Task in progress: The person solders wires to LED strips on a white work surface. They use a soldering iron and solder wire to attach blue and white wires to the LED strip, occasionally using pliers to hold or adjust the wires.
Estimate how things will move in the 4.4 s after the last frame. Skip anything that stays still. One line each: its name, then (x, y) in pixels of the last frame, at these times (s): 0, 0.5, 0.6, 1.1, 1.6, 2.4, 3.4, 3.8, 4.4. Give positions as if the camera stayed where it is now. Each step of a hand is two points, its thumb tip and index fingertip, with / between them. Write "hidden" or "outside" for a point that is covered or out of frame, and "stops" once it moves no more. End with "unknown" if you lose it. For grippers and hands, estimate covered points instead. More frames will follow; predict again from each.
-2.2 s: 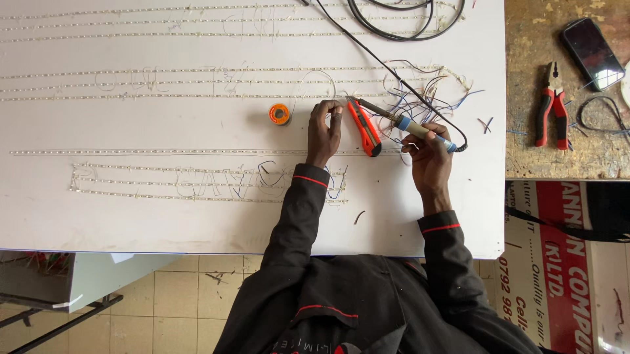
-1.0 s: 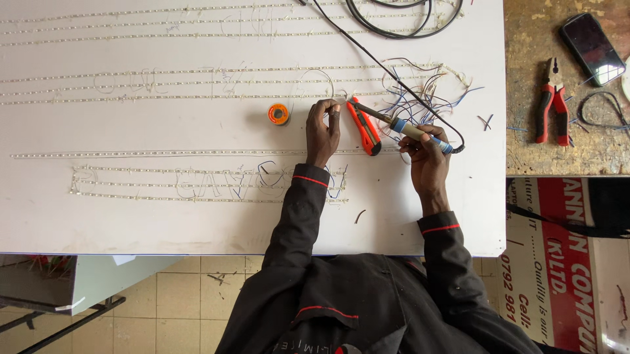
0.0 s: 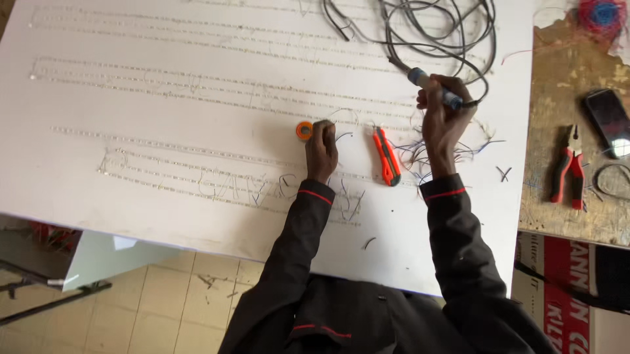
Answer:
soldering iron with blue and cream handle: (420, 79) (428, 126) (427, 129) (415, 135) (422, 140) (419, 157) (415, 158) stops
short blue wire: (340, 136) (357, 145) (360, 149) (355, 138) (349, 131) (359, 135) stops
left hand: (331, 128)/(333, 126) (354, 145)/(359, 144) (356, 150)/(359, 150) (354, 140)/(356, 132) (344, 131)/(345, 130) (351, 134)/(354, 130) (360, 136)/(362, 135) stops
right hand: (433, 80)/(429, 76) (456, 136)/(447, 130) (457, 140)/(447, 132) (444, 145)/(433, 137) (451, 151)/(440, 143) (448, 165)/(438, 159) (443, 169)/(434, 160) stops

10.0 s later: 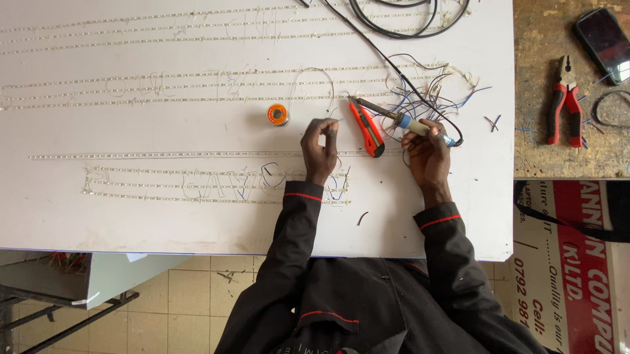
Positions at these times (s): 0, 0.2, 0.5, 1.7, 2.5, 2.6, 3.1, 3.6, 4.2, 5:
soldering iron with blue and cream handle: (405, 121) (404, 121) (405, 121) (438, 111) (431, 113) (425, 115) (407, 121) (397, 125) (392, 126) (389, 128)
short blue wire: (337, 121) (345, 134) (343, 145) hidden hidden hidden hidden hidden hidden hidden
short blue wire: hidden hidden hidden (400, 97) (376, 136) (353, 130) (320, 120) (321, 116) (322, 107) (325, 108)
left hand: (335, 123)/(338, 122) (344, 131)/(345, 133) (342, 147)/(342, 142) (377, 115)/(378, 112) (365, 147)/(372, 136) (347, 134)/(343, 121) (317, 126)/(321, 117) (321, 111)/(324, 109) (328, 108)/(331, 104) (328, 109)/(334, 105)
right hand: (434, 130)/(423, 119) (435, 130)/(423, 119) (437, 130)/(424, 119) (468, 125)/(454, 115) (460, 128)/(447, 117) (455, 129)/(442, 118) (437, 131)/(423, 121) (429, 133)/(417, 124) (422, 135)/(414, 125) (419, 136)/(410, 126)

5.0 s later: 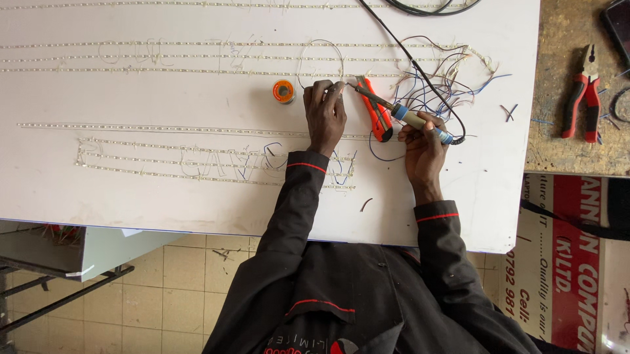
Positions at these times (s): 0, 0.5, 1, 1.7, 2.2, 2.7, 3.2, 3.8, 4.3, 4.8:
soldering iron with blue and cream handle: (400, 112) (400, 112) (399, 113) (399, 112) (406, 108) (408, 106) (429, 103) (426, 105) (403, 112) (398, 112)
short blue wire: (343, 86) (342, 85) (344, 87) (347, 89) (349, 95) (360, 136) (350, 129) stops
short blue wire: hidden hidden hidden hidden hidden hidden (384, 110) (318, 87) (340, 89) (341, 88)
left hand: (338, 89)/(344, 85) (339, 90)/(344, 85) (339, 90)/(344, 87) (339, 90)/(344, 87) (336, 91)/(338, 90) (350, 136)/(351, 137) (372, 121)/(387, 119) (315, 92)/(320, 87) (335, 91)/(341, 88) (338, 90)/(343, 87)
right hand: (431, 123)/(422, 112) (431, 123)/(421, 112) (430, 123)/(421, 113) (430, 123)/(420, 111) (437, 122)/(427, 109) (451, 120)/(428, 107) (467, 121)/(444, 107) (465, 122)/(443, 109) (441, 124)/(425, 112) (432, 124)/(421, 111)

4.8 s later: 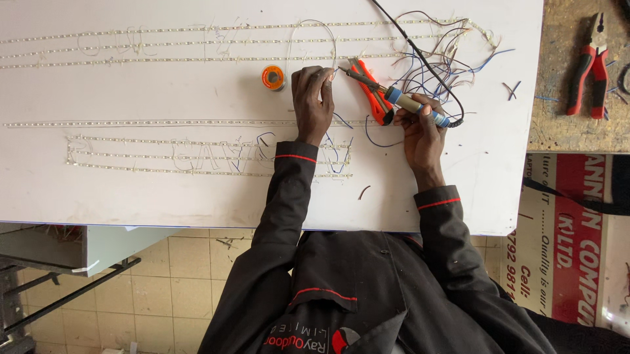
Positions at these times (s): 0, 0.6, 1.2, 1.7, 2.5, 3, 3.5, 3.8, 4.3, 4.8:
soldering iron with blue and cream handle: (394, 95) (394, 95) (393, 94) (392, 95) (399, 91) (407, 90) (460, 78) (458, 77) (451, 79) (438, 82)
short blue wire: (333, 72) (333, 71) (333, 70) (333, 70) (333, 76) (350, 118) hidden hidden hidden hidden
short blue wire: hidden hidden hidden hidden hidden hidden hidden (411, 55) (330, 98) (335, 92)
left hand: (329, 75)/(334, 71) (329, 75)/(334, 70) (324, 77)/(333, 71) (324, 76)/(333, 70) (326, 79)/(333, 80) (351, 120)/(353, 119) (394, 78)/(401, 74) (406, 65)/(406, 63) (313, 102)/(317, 102) (333, 97)/(333, 97)
right hand: (430, 106)/(418, 92) (429, 107)/(416, 94) (424, 106)/(413, 97) (423, 107)/(412, 98) (435, 102)/(419, 95) (446, 103)/(427, 90) (494, 98)/(474, 83) (493, 99)/(474, 81) (489, 99)/(469, 83) (481, 99)/(460, 83)

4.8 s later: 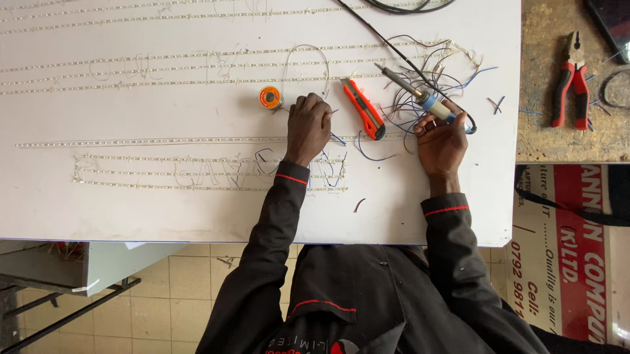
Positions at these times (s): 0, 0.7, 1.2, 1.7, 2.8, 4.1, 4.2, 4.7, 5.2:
soldering iron with blue and cream handle: (426, 100) (386, 112) (384, 111) (383, 113) (382, 114) (389, 110) (392, 108) (395, 106) (464, 40)
short blue wire: (330, 111) (318, 93) (323, 91) (323, 93) (324, 93) (323, 90) (322, 90) (334, 132) (331, 132)
left hand: (328, 116)/(328, 116) (316, 93)/(318, 93) (319, 91)/(321, 93) (321, 93)/(323, 94) (320, 93)/(323, 95) (319, 92)/(321, 92) (319, 92)/(321, 92) (332, 132)/(332, 133) (315, 117)/(320, 117)
right hand: (467, 115)/(447, 101) (422, 121)/(408, 109) (417, 122)/(406, 109) (414, 123)/(404, 110) (414, 122)/(404, 111) (424, 120)/(410, 108) (427, 119)/(413, 107) (431, 118)/(415, 105) (490, 53)/(487, 43)

